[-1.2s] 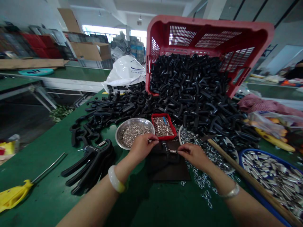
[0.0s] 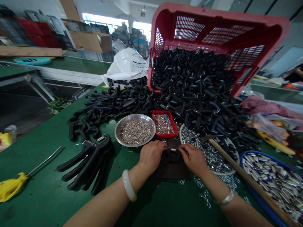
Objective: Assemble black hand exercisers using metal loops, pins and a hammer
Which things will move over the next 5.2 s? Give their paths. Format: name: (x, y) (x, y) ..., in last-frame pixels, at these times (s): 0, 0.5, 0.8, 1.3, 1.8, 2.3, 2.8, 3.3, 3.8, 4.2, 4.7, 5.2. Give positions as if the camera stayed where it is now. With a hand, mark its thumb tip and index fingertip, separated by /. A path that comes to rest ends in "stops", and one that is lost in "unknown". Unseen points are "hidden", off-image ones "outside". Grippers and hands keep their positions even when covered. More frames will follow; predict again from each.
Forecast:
wooden-handled hammer: (244, 175) (244, 175) (244, 175) (244, 175) (244, 175) (244, 175) (244, 175) (244, 175) (244, 175) (244, 175) (235, 177) (219, 180)
black hand exerciser: (168, 155) (168, 156) (168, 157) (162, 156) (161, 156) (162, 155) (168, 157) (170, 159) (170, 157) (171, 157) (167, 155) (168, 154)
small metal pin: (167, 144) (169, 144) (171, 144) (165, 142) (156, 144) (160, 147) hidden hidden hidden hidden hidden hidden
left hand: (165, 148)/(164, 148) (167, 145)/(168, 146) (174, 144)/(169, 140) (166, 140)/(163, 145) (156, 144)/(158, 143) (161, 149)/(162, 145) (169, 149)/(171, 149) (169, 150)/(170, 150) (168, 151)/(170, 151) (167, 163)/(173, 155) (167, 167)/(172, 155) (167, 167)/(172, 155)
right hand: (181, 149)/(179, 149) (182, 151)/(178, 151) (174, 145)/(171, 144) (171, 150)/(170, 151) (172, 154)/(169, 153) (173, 160)/(169, 154) (175, 167)/(172, 157) (176, 167)/(173, 158) (180, 165)/(177, 155) (243, 177)/(240, 171) (242, 198)/(235, 173) (233, 195)/(221, 173)

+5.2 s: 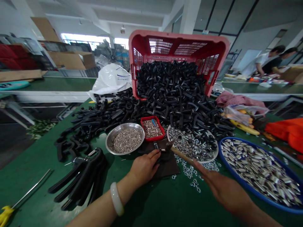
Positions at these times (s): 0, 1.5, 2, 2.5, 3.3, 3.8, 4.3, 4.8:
wooden-handled hammer: (196, 165) (187, 164) hidden hidden hidden (225, 165) stops
black hand exerciser: (156, 154) (153, 159) (128, 163) (86, 164) (82, 160) stops
black hand exerciser: hidden hidden hidden hidden (156, 177) (183, 170) (170, 152) (188, 178)
left hand: (157, 166)/(161, 154) (156, 165)/(153, 149) (125, 180)/(120, 160) (97, 165)/(86, 161) (162, 179)/(163, 168) (180, 169)/(187, 161) (174, 155)/(173, 151) (185, 178)/(189, 174)
right hand: (209, 175)/(199, 159) (199, 174)/(188, 159) unknown

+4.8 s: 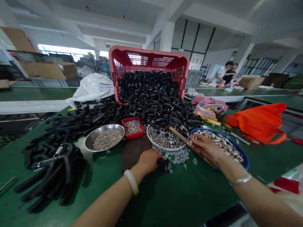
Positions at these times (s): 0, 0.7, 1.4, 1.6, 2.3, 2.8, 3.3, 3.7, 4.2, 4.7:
black hand exerciser: (161, 162) (160, 155) (144, 146) (144, 145) (143, 147) (143, 145) (140, 143) (140, 144) (141, 152) (137, 152)
metal coil spring: (191, 143) (166, 134) (153, 140) (155, 139) (155, 142) (151, 139) (146, 140) (148, 141) (147, 133) (143, 135)
left hand: (158, 162)/(162, 159) (157, 154)/(159, 152) (153, 144)/(151, 140) (152, 143)/(151, 140) (149, 144)/(149, 140) (150, 147)/(148, 141) (147, 144)/(145, 141) (148, 145)/(146, 140) (145, 146)/(147, 143) (140, 144)/(144, 144)
right hand: (192, 138)/(189, 137) (165, 137)/(165, 132) (157, 141)/(155, 138) (157, 141)/(156, 138) (157, 143)/(156, 140) (149, 142)/(150, 138) (147, 143)/(145, 140) (148, 141)/(149, 141) (146, 134)/(145, 130) (143, 137)/(139, 136)

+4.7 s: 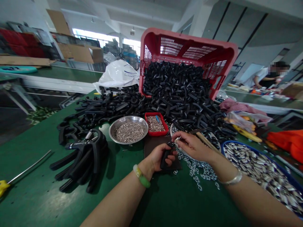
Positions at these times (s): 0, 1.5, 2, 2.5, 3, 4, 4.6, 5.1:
black hand exerciser: (165, 156) (166, 153) (167, 154) (167, 153) (169, 154) (167, 153) (166, 147) (167, 143)
metal coil spring: (178, 139) hidden hidden hidden hidden hidden (166, 131) (166, 131)
metal loop bolt: hidden hidden (196, 151) (174, 145) (173, 142) (176, 141) hidden hidden
left hand: (170, 148)/(174, 149) (166, 138)/(171, 146) (167, 138)/(172, 147) (167, 139)/(174, 147) (170, 140)/(173, 144) (170, 139)/(172, 144) (165, 137)/(169, 140) (171, 140)/(170, 141)
right hand: (178, 142)/(173, 140) (198, 149)/(194, 149) (198, 152)/(195, 153) (175, 145)/(174, 142) (171, 145)/(172, 143) (183, 142)/(178, 140) (178, 150)/(173, 140) (176, 141)/(174, 153)

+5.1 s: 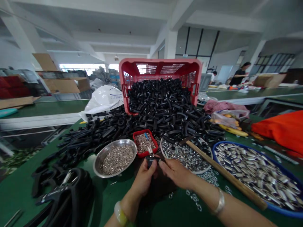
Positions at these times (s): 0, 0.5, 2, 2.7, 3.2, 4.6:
black hand exerciser: (152, 164) (151, 167) (150, 175) (146, 174) stops
metal coil spring: (151, 151) (149, 155) (157, 170) stops
left hand: (155, 161)/(156, 160) (155, 157)/(154, 161) (154, 186)/(149, 167) (148, 144)/(147, 144) (151, 158)/(152, 159) (154, 172)/(151, 166)
right hand: (159, 161)/(161, 174) (155, 155)/(160, 160) (166, 173)/(160, 167) (191, 160)/(188, 158) (198, 157)/(196, 154) (205, 161)/(208, 162)

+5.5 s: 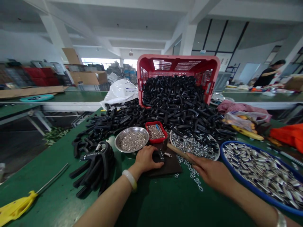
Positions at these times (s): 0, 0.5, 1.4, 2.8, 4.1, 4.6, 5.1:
wooden-handled hammer: (194, 162) (192, 161) (220, 154) stops
black hand exerciser: (157, 156) (157, 157) (167, 155) (162, 146) (166, 158) (165, 155) (162, 157)
metal coil spring: (168, 154) (168, 156) hidden (170, 140) hidden (166, 149) (167, 155)
left hand: (162, 164)/(157, 151) (162, 164)/(157, 151) (145, 134)/(143, 133) (160, 136)/(163, 136) (176, 167)/(162, 148) (171, 166)/(166, 142) (168, 173)/(166, 147)
right hand: (196, 165)/(187, 154) (194, 164)/(184, 153) (168, 144)/(168, 147) (168, 141)/(167, 141) (170, 143)/(162, 153) (162, 133)/(161, 136) (158, 133)/(159, 132)

